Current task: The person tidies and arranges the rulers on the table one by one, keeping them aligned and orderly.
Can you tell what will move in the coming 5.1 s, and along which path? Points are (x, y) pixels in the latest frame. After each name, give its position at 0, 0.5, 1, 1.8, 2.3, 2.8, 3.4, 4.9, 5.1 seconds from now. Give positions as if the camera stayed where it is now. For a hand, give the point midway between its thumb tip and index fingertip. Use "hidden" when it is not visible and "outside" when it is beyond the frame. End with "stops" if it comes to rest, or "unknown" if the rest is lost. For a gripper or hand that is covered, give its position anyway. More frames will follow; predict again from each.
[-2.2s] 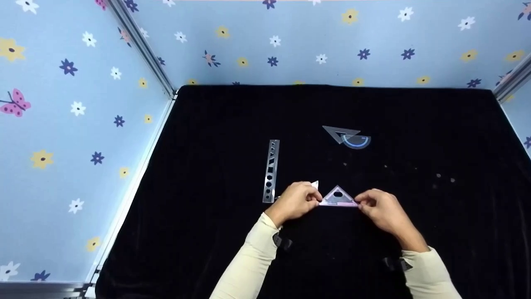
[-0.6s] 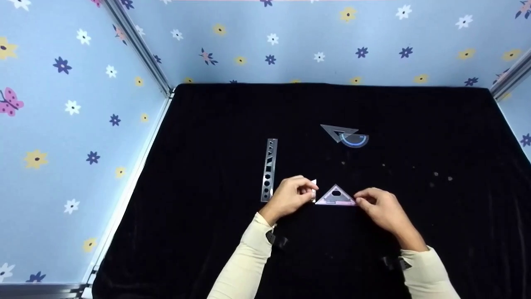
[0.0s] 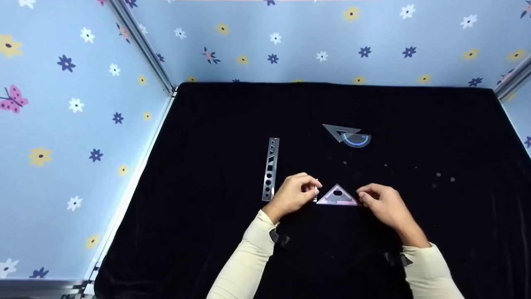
left hand: (312, 185) (309, 174) (302, 163) (303, 153) (307, 147) (310, 146) (312, 141) (320, 126) (322, 125)
right hand: (353, 190) (355, 180) (354, 171) (354, 156) (355, 151) (354, 141) (350, 133) stops

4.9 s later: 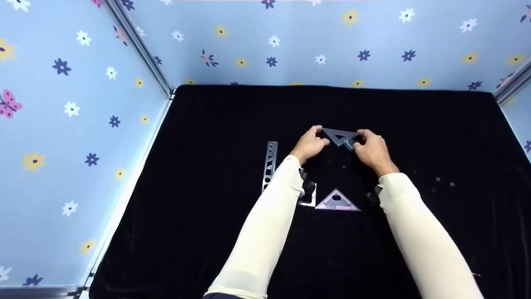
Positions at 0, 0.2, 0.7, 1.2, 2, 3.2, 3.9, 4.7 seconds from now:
left hand: (319, 130) (321, 128) (314, 129) (313, 129) (311, 127) stops

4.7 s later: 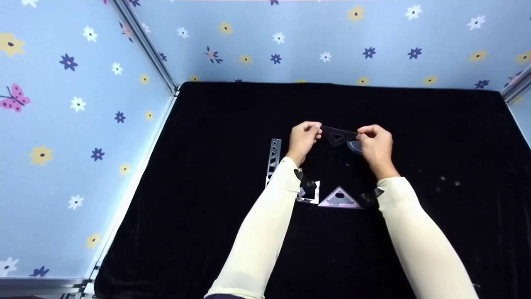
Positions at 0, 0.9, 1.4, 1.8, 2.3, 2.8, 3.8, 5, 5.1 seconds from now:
gray transparent set square: (337, 135) (337, 136) (336, 137) (337, 137) (339, 137) (341, 139) (346, 145) (347, 153) (348, 154)
left hand: (314, 122) (314, 128) (314, 129) (314, 129) (316, 129) (317, 132) (323, 140) (322, 150) (323, 151)
right hand: (352, 130) (351, 129) (349, 129) (349, 130) (351, 131) (354, 133) (361, 141) (361, 152) (362, 153)

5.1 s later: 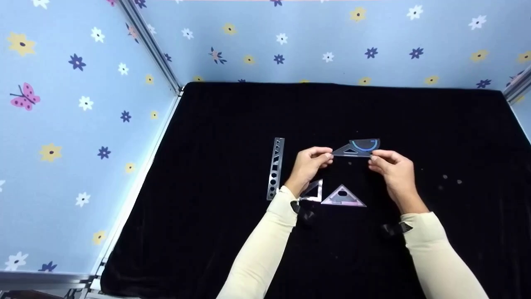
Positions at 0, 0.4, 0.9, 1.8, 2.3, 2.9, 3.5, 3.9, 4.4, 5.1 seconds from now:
gray transparent set square: (350, 152) (353, 155) (355, 157) (359, 160) (363, 163) (368, 168) (371, 172) (376, 175) (380, 181) (387, 185)
left hand: (326, 149) (328, 152) (330, 155) (334, 158) (337, 162) (342, 167) (345, 172) (349, 176) (353, 180) (359, 185)
right hand: (364, 152) (366, 154) (370, 157) (374, 160) (379, 164) (383, 170) (385, 176) (391, 180) (396, 184) (404, 189)

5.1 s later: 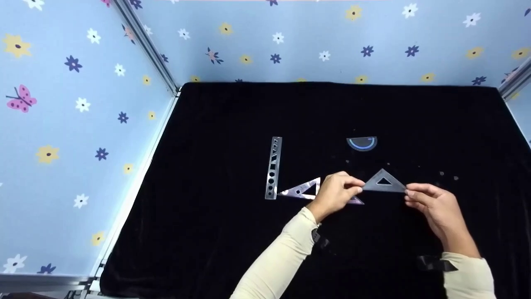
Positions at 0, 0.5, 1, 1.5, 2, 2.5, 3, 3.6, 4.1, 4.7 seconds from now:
gray transparent set square: (384, 183) (387, 187) (389, 189) (386, 190) (385, 192) stops
left hand: (357, 183) (358, 188) (360, 191) (358, 193) (357, 194) (358, 196) (357, 196) (356, 193) (355, 184) (347, 174)
right hand: (401, 186) (405, 190) (407, 192) (404, 193) (399, 195) (399, 197) (401, 195) stops

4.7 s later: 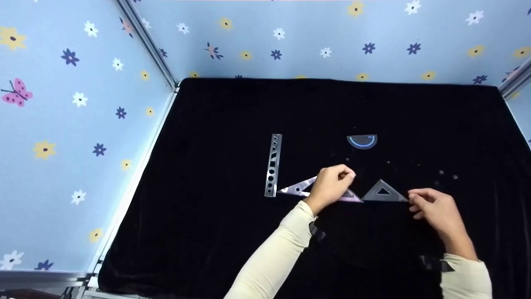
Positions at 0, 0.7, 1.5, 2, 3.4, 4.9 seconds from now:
left hand: (347, 172) (342, 165) (342, 156) (341, 157) (343, 149) (339, 138)
right hand: (400, 191) (398, 185) (395, 174) (389, 166) (378, 148) (374, 136)

